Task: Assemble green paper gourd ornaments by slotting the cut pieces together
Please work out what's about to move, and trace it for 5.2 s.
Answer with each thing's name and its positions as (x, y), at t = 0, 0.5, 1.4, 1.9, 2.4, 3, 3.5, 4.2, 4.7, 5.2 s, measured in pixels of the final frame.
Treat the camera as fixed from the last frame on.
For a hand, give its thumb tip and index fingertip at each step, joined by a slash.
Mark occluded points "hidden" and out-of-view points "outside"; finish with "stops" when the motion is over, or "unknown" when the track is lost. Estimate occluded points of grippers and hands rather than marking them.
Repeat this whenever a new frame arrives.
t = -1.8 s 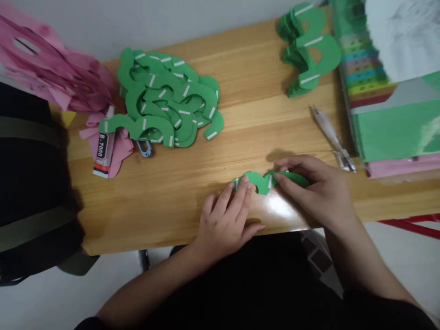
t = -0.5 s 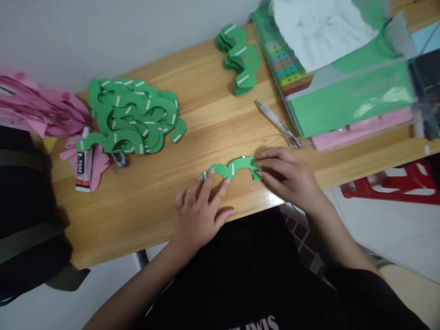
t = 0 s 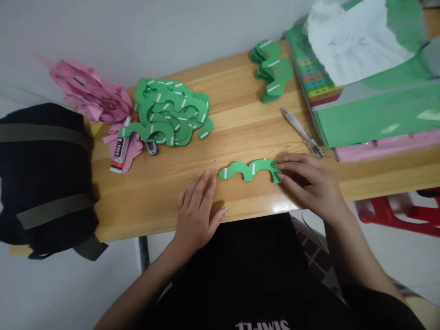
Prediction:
layered green paper gourd cutout: (251, 171) (250, 170) (261, 163) (245, 170) stops
left hand: (222, 205)/(219, 179) (237, 209)/(224, 178) (248, 175)/(242, 172) (228, 169)/(232, 172) stops
right hand: (281, 175)/(274, 170) (276, 170)/(272, 157) (267, 170)/(267, 150) (260, 167)/(257, 166) (258, 167)/(259, 165) (261, 166)/(260, 168) (262, 165)/(261, 168) (259, 167)/(260, 168) (260, 166)/(260, 169) (257, 163)/(261, 171)

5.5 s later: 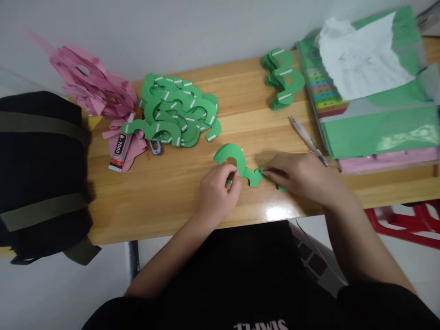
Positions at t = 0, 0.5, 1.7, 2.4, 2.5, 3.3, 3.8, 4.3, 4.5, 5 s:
layered green paper gourd cutout: (253, 177) (252, 177) (254, 177) (253, 180) (254, 175) (262, 174) (259, 174) (256, 176) (258, 174) (265, 171)
left hand: (235, 173)/(238, 178) (235, 173)/(238, 178) (233, 173)/(238, 177) (233, 174)/(238, 178) (235, 174)/(239, 178) (253, 203)/(259, 183) (250, 219)/(257, 186) (252, 220)/(256, 185) (254, 211)/(256, 185) (260, 206)/(261, 183)
right hand: (266, 170)/(271, 178) (265, 173)/(270, 178) (377, 52)/(377, 55) (385, 38)/(374, 50) (368, 56)/(353, 66) (296, 176)/(291, 167) (273, 185)/(271, 170) (265, 191)/(263, 174) (276, 186)/(280, 164) (282, 191)/(290, 174)

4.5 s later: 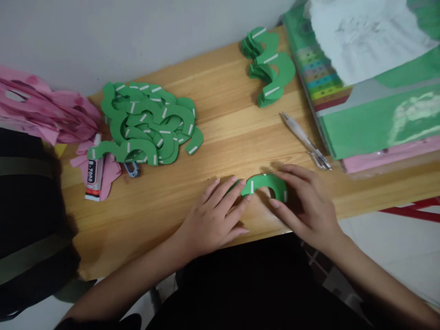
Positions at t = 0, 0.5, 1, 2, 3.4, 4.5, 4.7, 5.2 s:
layered green paper gourd cutout: (250, 186) (258, 181) (257, 182) (251, 186) (250, 186) (250, 187) (252, 184) (253, 183)
left hand: (249, 230)/(249, 198) (255, 222)/(255, 195) (254, 224)/(255, 194) (250, 219)/(257, 199) (254, 235)/(246, 200) (252, 232)/(248, 203) (261, 239)/(253, 197) (266, 235)/(251, 198)
right hand: (271, 200)/(273, 175) (279, 203)/(286, 185) (278, 209)/(282, 197) (266, 181)/(265, 182) (266, 180)/(268, 181) (261, 186)/(263, 172) (262, 186)/(262, 172) (281, 186)/(279, 170)

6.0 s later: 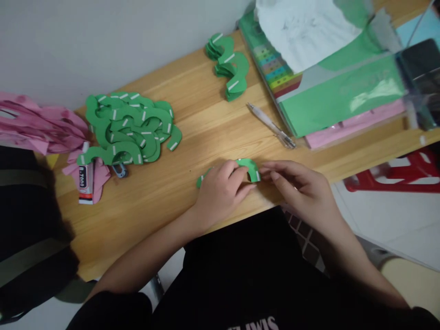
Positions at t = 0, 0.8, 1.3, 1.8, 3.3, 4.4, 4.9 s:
left hand: (252, 184)/(247, 173) (245, 172)/(247, 173) (248, 171)/(248, 170) (246, 170)/(245, 174) (246, 170)/(246, 173) (253, 177)/(248, 167) (248, 182)/(248, 173)
right hand: (270, 174)/(261, 167) (262, 176)/(255, 176) (261, 176)/(255, 175) (260, 177)/(257, 177) (259, 177)/(258, 176) (265, 206)/(261, 207) (290, 168)/(291, 173)

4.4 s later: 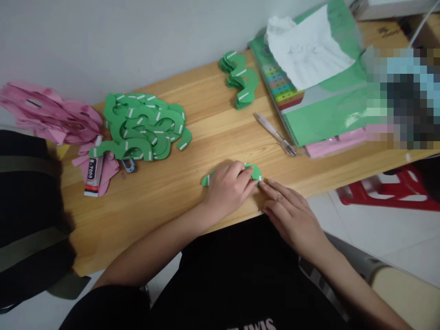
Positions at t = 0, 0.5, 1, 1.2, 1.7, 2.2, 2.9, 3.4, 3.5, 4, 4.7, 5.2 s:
layered green paper gourd cutout: (249, 169) (251, 170) (228, 171) (219, 175) (233, 174) (230, 173) (229, 182) (215, 172) stops
left hand: (257, 180)/(252, 170) (253, 184)/(252, 176) (271, 220)/(262, 180) (263, 196)/(261, 179) (211, 182)/(211, 173) (205, 175)/(208, 169) (207, 173)/(210, 165) (207, 172)/(210, 166) (206, 172)/(209, 165) (205, 171)/(205, 169) stops
right hand: (267, 208)/(264, 209) (293, 173)/(293, 177) (326, 66)/(326, 72) (313, 42)/(318, 38) (349, 33)/(338, 30) (332, 17)/(331, 10) (287, 94)/(284, 95) (216, 171)/(212, 165) stops

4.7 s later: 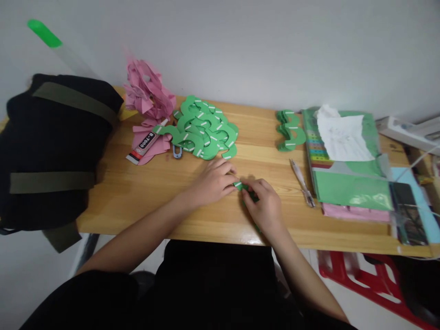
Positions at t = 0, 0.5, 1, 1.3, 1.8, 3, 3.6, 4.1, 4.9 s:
layered green paper gourd cutout: (243, 187) (244, 187) (242, 185) (243, 187) (244, 188) (260, 203) (295, 269) (304, 299) (287, 273)
left hand: (237, 185)/(236, 184) (237, 186)/(236, 183) (238, 185)/(235, 184) (237, 186)/(236, 183) (237, 185)/(236, 183) (246, 187)/(250, 176) (302, 247)/(290, 238) (321, 293)/(307, 276) (299, 298)/(283, 249)
right hand: (246, 190)/(240, 182) (246, 190)/(241, 181) (246, 189)/(240, 186) (245, 189)/(242, 181) (246, 189)/(242, 182) (270, 209)/(266, 206) (326, 267)/(316, 260) (328, 300)/(313, 270) (297, 273)/(299, 263)

